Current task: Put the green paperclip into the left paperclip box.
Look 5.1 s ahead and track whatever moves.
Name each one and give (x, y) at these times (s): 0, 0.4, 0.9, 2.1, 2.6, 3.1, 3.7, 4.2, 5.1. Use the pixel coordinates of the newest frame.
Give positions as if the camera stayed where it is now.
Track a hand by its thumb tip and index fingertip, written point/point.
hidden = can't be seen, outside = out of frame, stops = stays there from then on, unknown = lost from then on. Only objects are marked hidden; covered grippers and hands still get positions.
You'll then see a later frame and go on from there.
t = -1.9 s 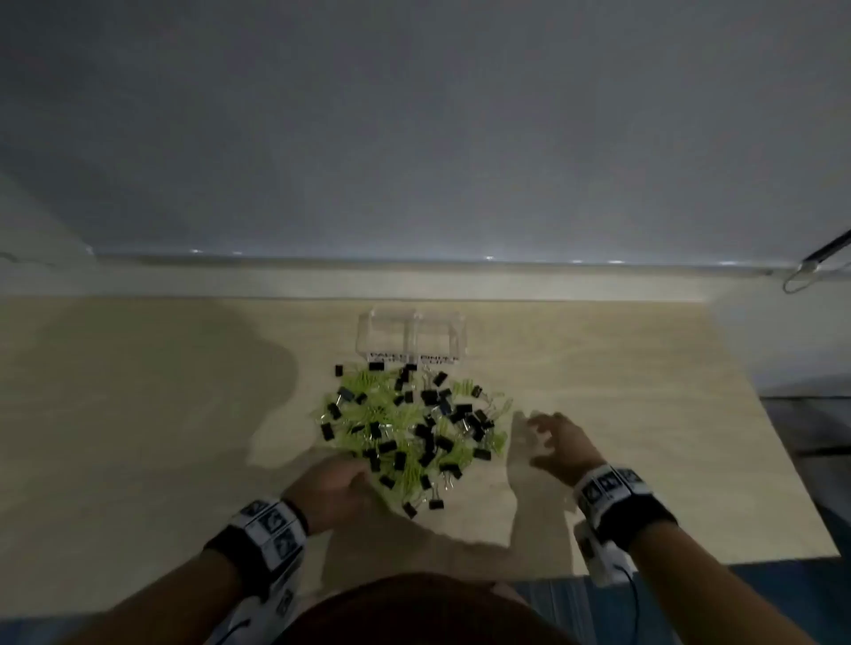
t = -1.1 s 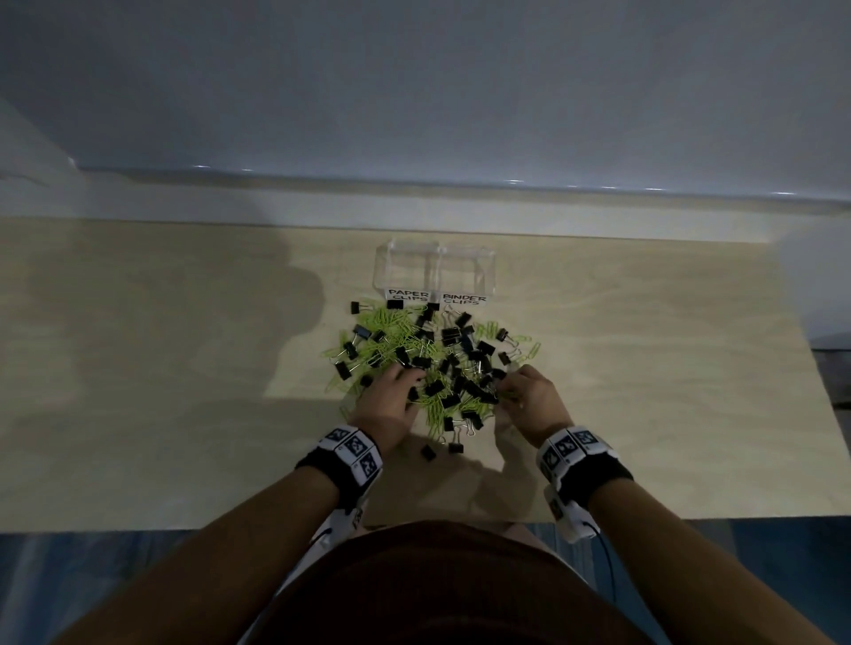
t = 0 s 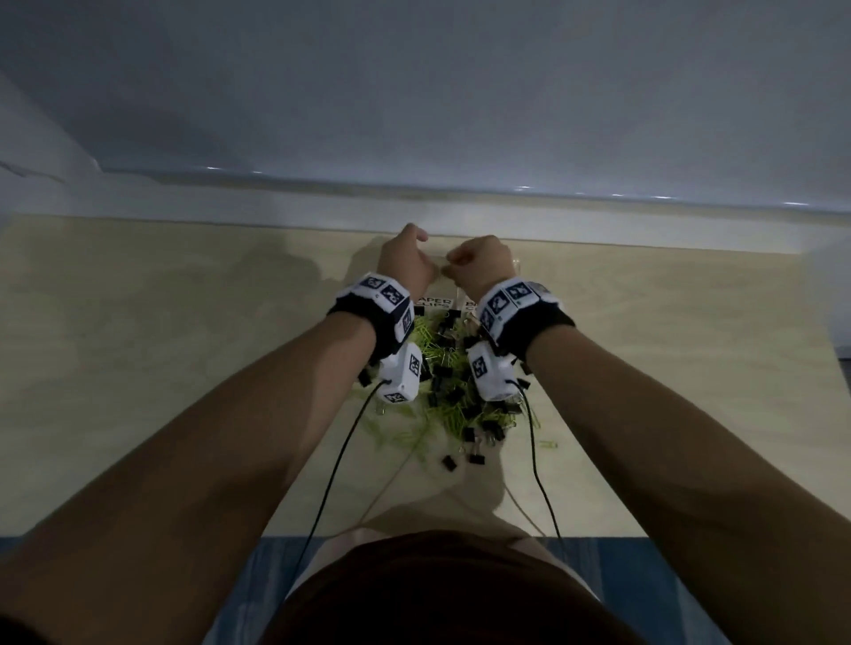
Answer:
bunch of green paperclips: (433, 315) (434, 285) (434, 285) (434, 285) hidden hidden hidden hidden hidden
left hand: (428, 263)/(427, 240) (453, 404)/(460, 380) (412, 376)/(412, 377) (437, 393)/(432, 393) (431, 270)/(431, 260) (405, 456)/(398, 396) (409, 421)/(408, 405) (425, 365)/(420, 367) (405, 399)/(411, 366)
right hand: (446, 269)/(447, 260) (474, 407)/(477, 410) (496, 402)/(486, 402) (477, 394)/(472, 391) (449, 278)/(447, 262) (454, 437)/(452, 397) (450, 419)/(444, 402) (474, 377)/(469, 376) (456, 397)/(449, 394)

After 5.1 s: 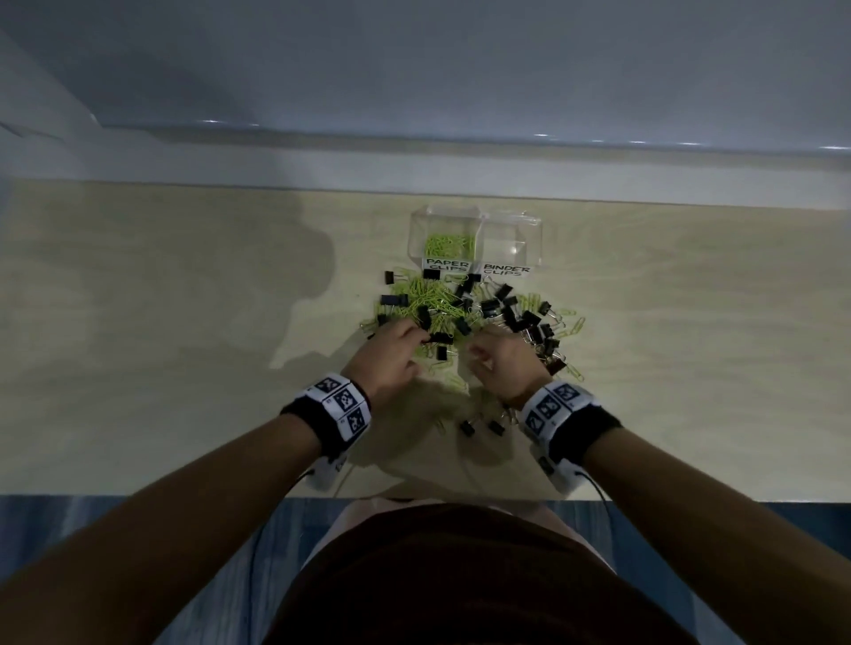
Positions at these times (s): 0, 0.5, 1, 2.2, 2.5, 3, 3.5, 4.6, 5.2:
black binder clip: hidden hidden (326, 335) (308, 322) stops
black binder clip: hidden hidden hidden hidden (396, 300) (368, 307) (322, 338) stops
bunch of green paperclips: hidden hidden hidden hidden hidden hidden hidden (389, 340) (425, 344)
left hand: (422, 363)/(428, 331) (430, 340)/(422, 333) (330, 337)/(326, 339) (354, 308)/(357, 294) (389, 308)/(389, 288) (378, 305)/(375, 303) (421, 355)/(419, 330) (390, 355)/(373, 315) (411, 349)/(410, 339)
right hand: (474, 362)/(466, 358) (462, 348)/(454, 332) (453, 321)/(449, 318) (393, 299)/(389, 278) (426, 318)/(410, 311) (444, 348)/(433, 340) (442, 355)/(441, 337) (420, 347)/(377, 315) (436, 355)/(417, 339)

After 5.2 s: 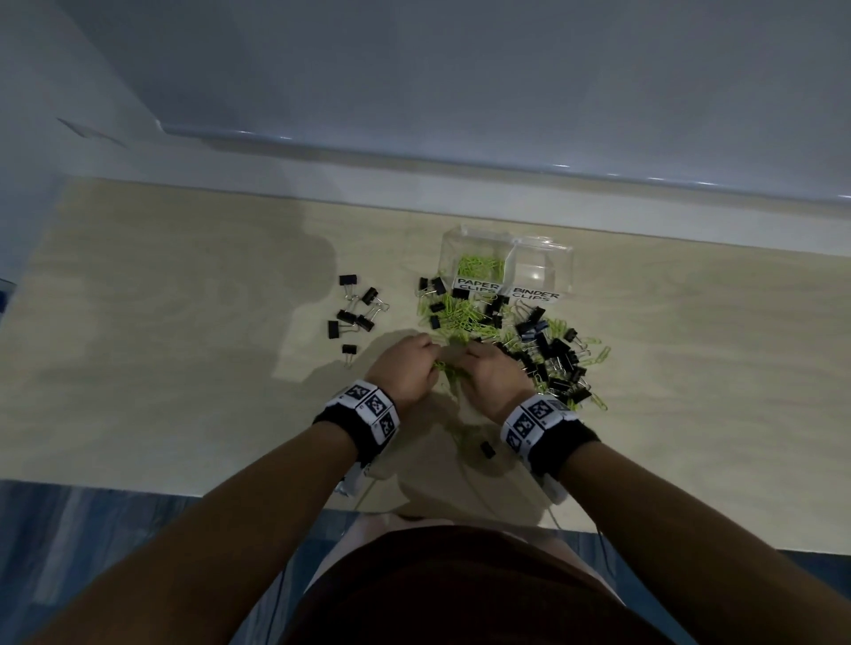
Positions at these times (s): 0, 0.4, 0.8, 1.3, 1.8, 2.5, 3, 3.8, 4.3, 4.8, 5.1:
black binder clip: hidden hidden hidden hidden hidden hidden hidden (493, 361) (505, 372) (462, 325) (381, 323)
bunch of green paperclips: (449, 362) (465, 320) (487, 252) (480, 267) hidden hidden hidden hidden hidden hidden hidden
left hand: (437, 366)/(435, 356) (458, 319)/(457, 315) (482, 243)/(484, 238) (436, 295)/(445, 290) (376, 289)/(378, 277) (417, 322)/(419, 309) (431, 327)/(433, 326) (451, 319)/(485, 295) (441, 317)/(450, 311) (393, 301)/(396, 297) (368, 315)/(375, 305)
right hand: (462, 374)/(444, 357) (494, 333)/(493, 326) (504, 246)/(499, 237) (431, 320)/(429, 311) (462, 347)/(460, 347) (461, 339)/(450, 339) (459, 369)/(458, 347) (503, 373)/(486, 354) (503, 382)/(505, 367) (464, 333)/(465, 321) (423, 305)/(409, 298)

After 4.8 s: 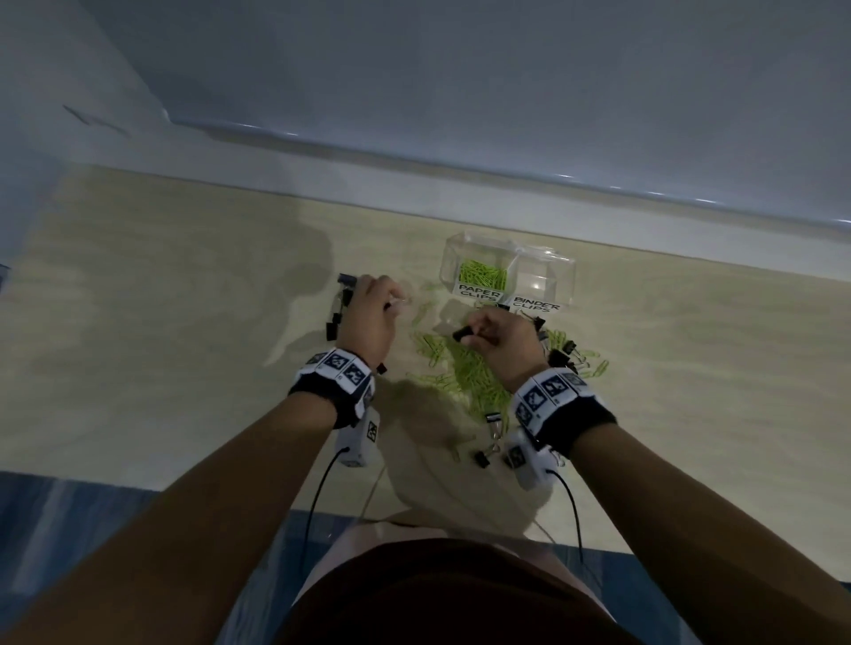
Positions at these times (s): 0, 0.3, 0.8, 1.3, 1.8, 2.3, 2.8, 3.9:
black binder clip: (463, 332) (381, 327) stops
bunch of green paperclips: hidden hidden (447, 386) (458, 390) (496, 374) (505, 253) (486, 273) hidden
left hand: (395, 305)/(397, 301) (368, 318)/(376, 309) (422, 374)/(424, 340) (455, 404)/(453, 370) (459, 370)/(458, 367) (495, 253)/(488, 249) (427, 353)/(421, 331) (456, 384)/(454, 379)
right hand: (464, 341)/(466, 329) (425, 310)/(410, 303) (470, 374)/(436, 355) (479, 399)/(462, 368) (499, 383)/(499, 373) (504, 262)/(507, 254) (467, 370)/(446, 355) (501, 393)/(492, 385)

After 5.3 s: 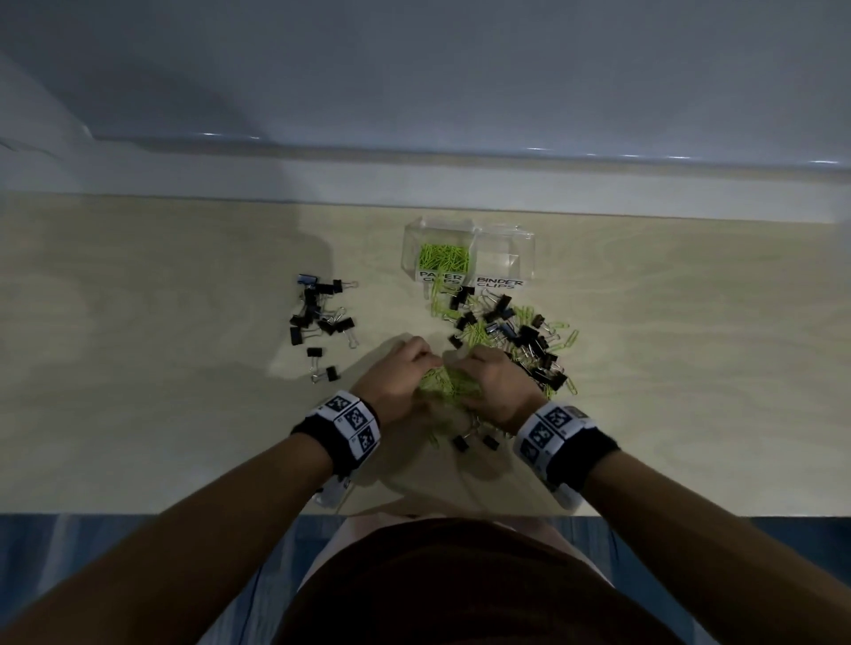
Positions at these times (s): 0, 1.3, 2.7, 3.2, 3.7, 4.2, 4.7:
bunch of green paperclips: (444, 382) (448, 256) (448, 256) hidden hidden hidden hidden
left hand: (424, 391)/(440, 361) (448, 251)/(438, 239) (432, 391)/(435, 357) (439, 365)/(436, 364) (445, 249)/(443, 246) (454, 328)/(450, 321) (440, 347)/(436, 341)
right hand: (459, 397)/(448, 365) (480, 278)/(469, 281) (466, 386)/(451, 355) (478, 373)/(466, 371) (466, 250)/(468, 248) (483, 318)/(468, 314) (490, 336)/(489, 335)

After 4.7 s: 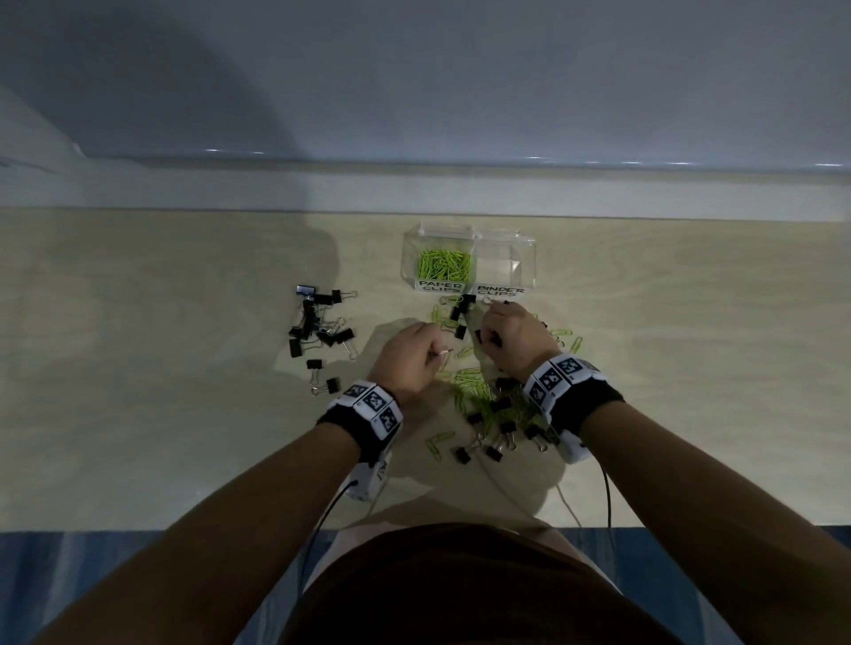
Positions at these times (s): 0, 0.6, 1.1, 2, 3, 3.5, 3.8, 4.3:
left hand: (440, 357)/(436, 352) (455, 340)/(464, 317) (384, 319)/(383, 309) (450, 352)/(451, 334) (438, 337)/(453, 300) (469, 475)/(466, 451) (463, 449)/(468, 449) (430, 400)/(441, 384)
right hand: (491, 346)/(491, 345) (479, 352)/(475, 339) (546, 325)/(553, 323) (478, 357)/(478, 347) (490, 338)/(463, 307) (522, 335)/(500, 320) (528, 334)/(517, 330) (509, 399)/(514, 394)

